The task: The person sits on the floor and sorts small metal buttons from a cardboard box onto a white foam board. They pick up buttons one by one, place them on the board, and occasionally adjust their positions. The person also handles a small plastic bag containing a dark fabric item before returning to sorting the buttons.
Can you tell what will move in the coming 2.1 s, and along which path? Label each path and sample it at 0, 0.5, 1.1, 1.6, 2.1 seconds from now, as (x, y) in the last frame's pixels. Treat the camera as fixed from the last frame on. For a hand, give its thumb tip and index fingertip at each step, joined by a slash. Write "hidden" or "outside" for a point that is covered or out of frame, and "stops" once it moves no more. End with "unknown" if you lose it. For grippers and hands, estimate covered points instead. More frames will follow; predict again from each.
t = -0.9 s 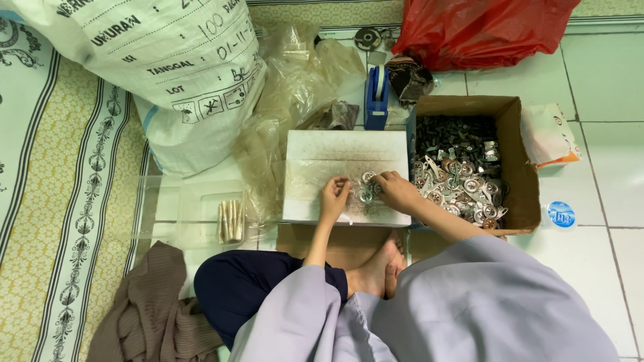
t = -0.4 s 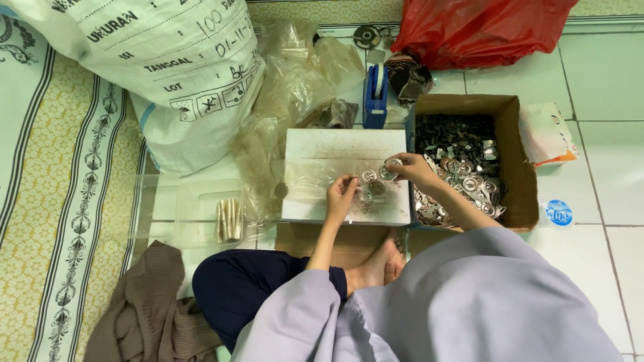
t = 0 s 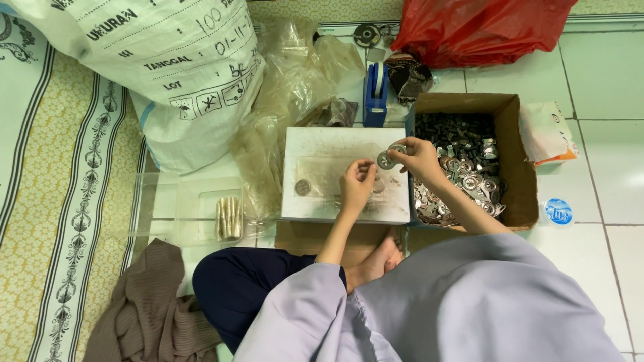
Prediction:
small clear plastic bag: (323, 181) (323, 181) (310, 155) (312, 177) (313, 183)
round metal button: hidden hidden (361, 192) (354, 186) (367, 178)
left hand: (373, 166)/(373, 164) (366, 162)/(365, 159) (305, 151)/(304, 148) (312, 153)/(311, 149) (349, 164)/(348, 161)
right hand: (389, 153)/(391, 148) (374, 150)/(375, 149) (366, 156)/(365, 146) (370, 194)/(355, 180) (375, 186)/(373, 181)

